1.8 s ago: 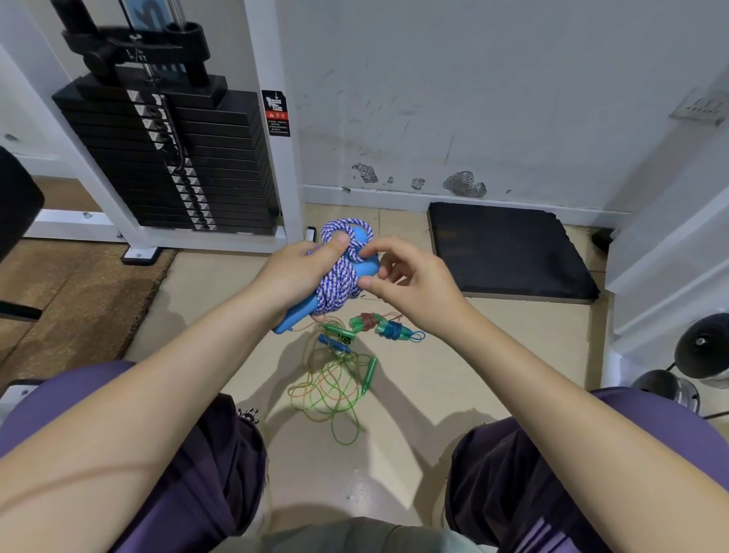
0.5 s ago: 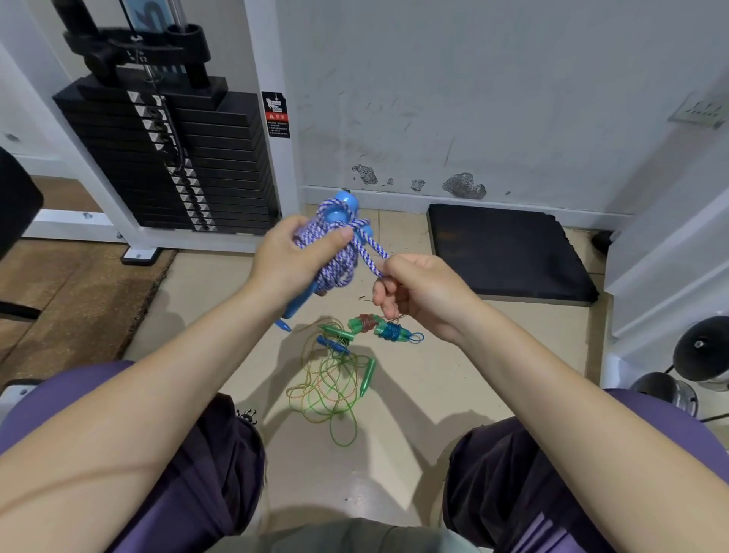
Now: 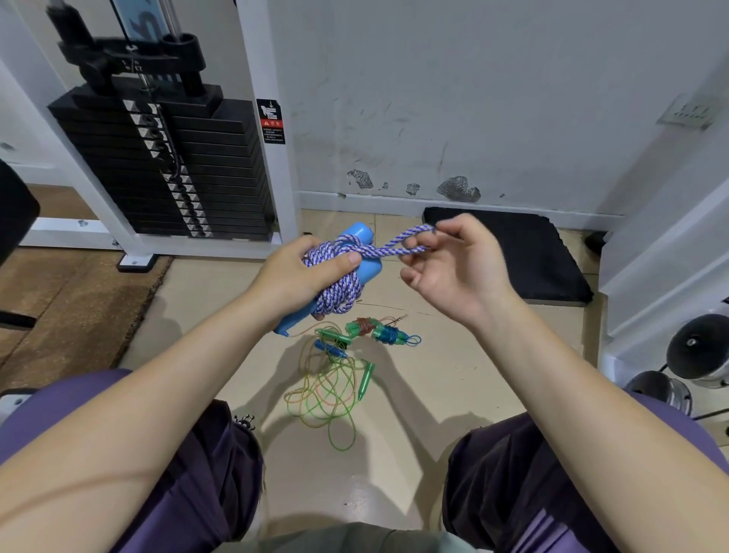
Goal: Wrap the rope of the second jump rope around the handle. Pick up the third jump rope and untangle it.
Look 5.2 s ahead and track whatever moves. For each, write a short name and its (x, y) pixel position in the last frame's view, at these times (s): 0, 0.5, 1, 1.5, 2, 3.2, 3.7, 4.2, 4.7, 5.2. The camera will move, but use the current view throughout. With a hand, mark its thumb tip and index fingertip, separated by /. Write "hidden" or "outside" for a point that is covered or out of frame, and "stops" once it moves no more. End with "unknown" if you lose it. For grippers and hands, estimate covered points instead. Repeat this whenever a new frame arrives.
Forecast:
purple-white braided jump rope with blue handles: (336, 274) (335, 291) (341, 300) (336, 290) (357, 276) (365, 265) (397, 320) (399, 313) stops
orange jump rope with blue handles: (322, 366) (322, 366) (322, 366) (322, 366) (322, 366) (322, 366) (322, 366) (322, 366) (322, 366) (339, 358)
left hand: (362, 252)/(340, 260) (365, 274)/(347, 275) (370, 287)/(355, 284) (365, 279)/(348, 279) (374, 311)/(365, 289) (354, 255)/(328, 278) (350, 304)/(354, 309) (353, 351)/(341, 330) (339, 339)/(337, 342) (338, 318)/(339, 319)
right hand: (427, 233)/(429, 241) (403, 241)/(422, 268) (414, 237)/(442, 255) (392, 261)/(424, 289) (401, 244)/(420, 272) (419, 238)/(416, 259) (421, 311)/(422, 320) (405, 326)/(405, 336) (349, 334)/(349, 326) (337, 320)/(338, 323)

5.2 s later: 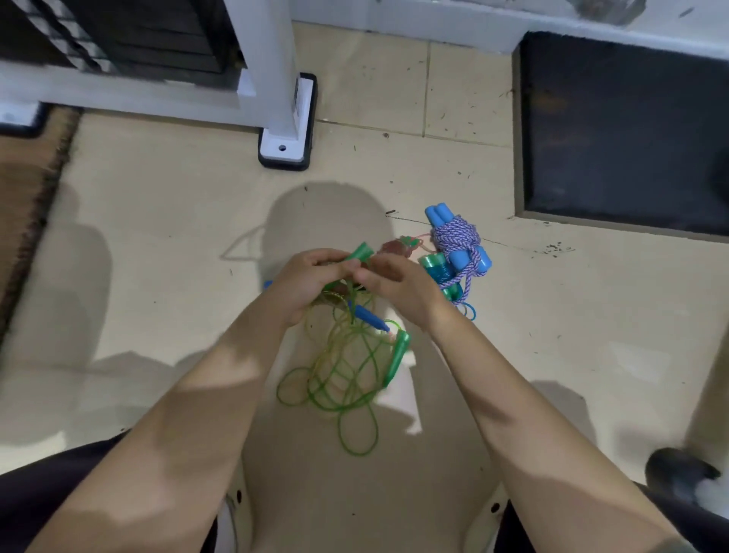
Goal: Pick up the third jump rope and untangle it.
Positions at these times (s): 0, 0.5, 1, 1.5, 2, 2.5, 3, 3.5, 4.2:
green jump rope with green handles: (345, 356) (379, 463) hidden hidden hidden hidden hidden hidden hidden
orange jump rope with blue handles: (355, 325) outside hidden hidden hidden hidden hidden hidden hidden
left hand: (357, 265)/(359, 264) (353, 257)/(315, 216) unknown
right hand: (354, 273)/(357, 273) (400, 364)/(399, 384) unknown

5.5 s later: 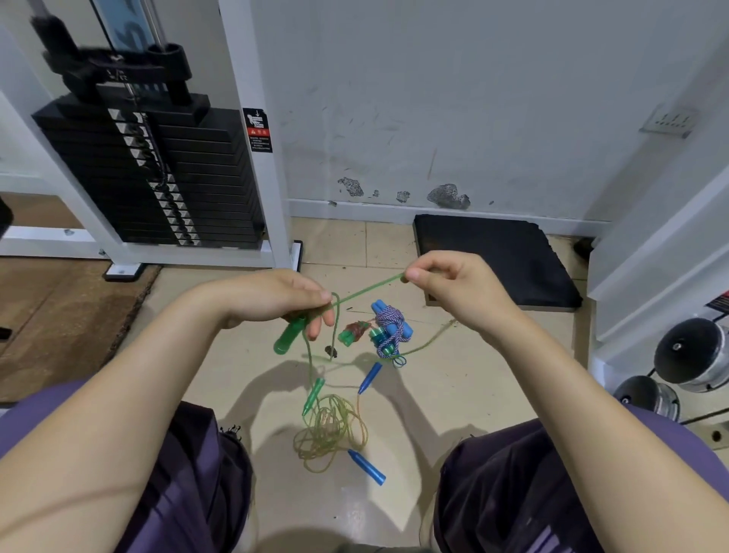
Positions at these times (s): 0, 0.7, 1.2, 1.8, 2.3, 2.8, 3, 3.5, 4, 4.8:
green jump rope with green handles: (319, 317) (335, 343) (321, 329) (323, 331) (314, 331) (307, 334) (317, 345) (325, 332) (315, 341) (334, 338)
left hand: (331, 292)/(327, 325) (347, 307)/(345, 335) (365, 293)/(356, 318) (370, 297)/(366, 325) (357, 284)/(353, 307) (345, 296)/(337, 321) (374, 301)/(369, 321) (374, 293)/(372, 319) (369, 292)/(367, 316) (353, 319)/(354, 341)
right hand: (407, 272)/(405, 280) (412, 254)/(405, 271) (384, 287)/(394, 252) (369, 316)/(377, 304) (380, 295)/(392, 274) (402, 279)/(411, 272) (370, 312)/(378, 261) (367, 321)/(381, 310) (374, 314)/(384, 290) (382, 314)/(388, 315)

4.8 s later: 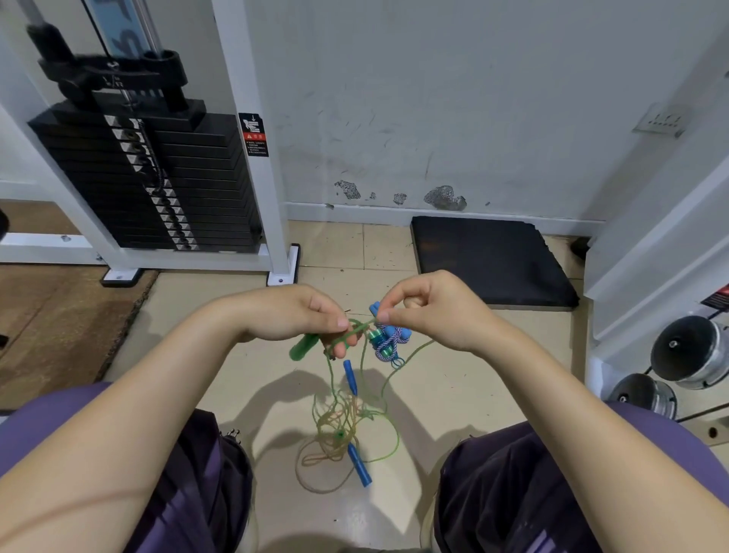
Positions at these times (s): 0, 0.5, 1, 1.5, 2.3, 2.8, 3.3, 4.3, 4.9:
green jump rope with green handles: (330, 340) (318, 329) (320, 349) (339, 343) (328, 340) (352, 338) (335, 343) (363, 363) (350, 327)
orange jump rope with blue handles: (334, 439) (334, 439) (325, 415) (326, 421) (319, 415) (325, 394) (317, 411) (333, 414) (387, 362)
left hand: (349, 321)/(351, 343) (360, 295)/(367, 317) (356, 301)/(353, 323) (352, 306)/(361, 326) (352, 309)/(359, 330) (353, 321)/(345, 332) (365, 304)/(364, 326) (354, 327)/(340, 331) (359, 294)/(357, 293)
right hand: (378, 315)/(384, 317) (371, 322)/(377, 313) (378, 305)/(384, 287) (376, 305)/(376, 306) (369, 328)/(375, 329) (394, 292)/(396, 277) (358, 333)/(375, 304) (376, 334)/(384, 320) (386, 302)/(388, 313)

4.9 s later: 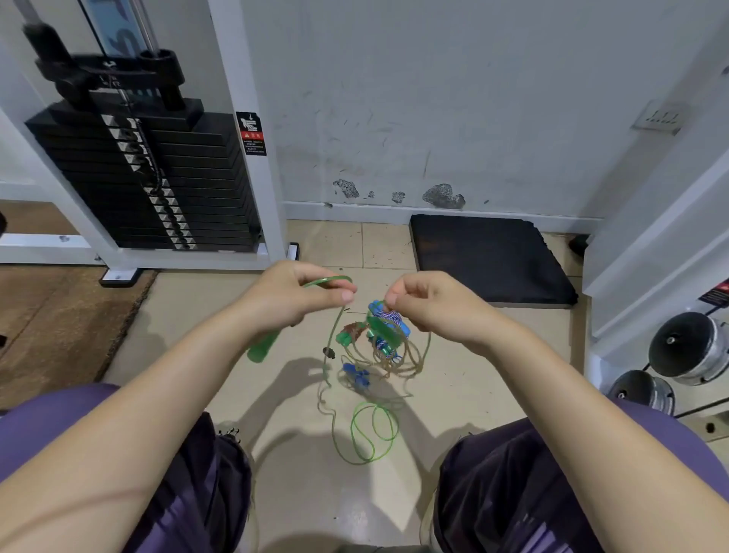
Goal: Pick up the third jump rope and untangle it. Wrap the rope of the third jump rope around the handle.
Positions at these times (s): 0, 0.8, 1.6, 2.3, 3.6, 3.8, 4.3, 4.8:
green jump rope with green handles: (347, 325) (368, 348) (343, 319) (358, 312) (316, 238) (309, 236) (348, 300) (373, 330)
orange jump rope with blue handles: (385, 359) (381, 402) stops
left hand: (356, 292)/(355, 290) (369, 332)/(379, 278) (355, 341)/(353, 331) (366, 334)/(357, 332) (321, 237)/(321, 263) (314, 233)/(315, 257) (358, 312)/(338, 324) (387, 329)/(366, 349)
right hand: (384, 300)/(386, 311) (384, 308)/(382, 317) (391, 298)/(382, 295) (383, 290)/(383, 297) (402, 263)/(394, 258) (408, 261)/(400, 254) (374, 303)/(372, 298) (360, 301)/(367, 301)

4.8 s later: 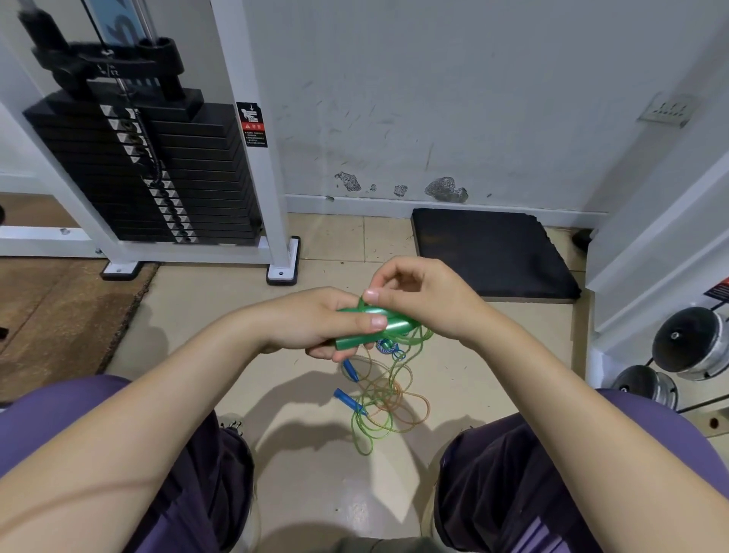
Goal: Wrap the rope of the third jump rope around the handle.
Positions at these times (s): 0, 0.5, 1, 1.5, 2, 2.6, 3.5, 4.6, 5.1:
green jump rope with green handles: (376, 324) (375, 302) (381, 303) (362, 239) (346, 250) (383, 322) (347, 233) (378, 286) (316, 209)
left hand: (391, 322)/(369, 343) (369, 298)/(364, 313) (375, 299)/(363, 330) (347, 251)/(350, 273) (336, 256)/(319, 278) (379, 324)/(374, 337) (335, 234)/(337, 263) (375, 278)/(353, 293) (296, 207)/(304, 229)
right hand: (363, 294)/(370, 294) (377, 271)/(393, 268) (375, 303)/(374, 292) (373, 285)/(362, 274) (358, 293)/(374, 311) (364, 290)/(376, 285) (371, 275)/(375, 290) (377, 255)/(378, 270) (346, 296)/(344, 298)

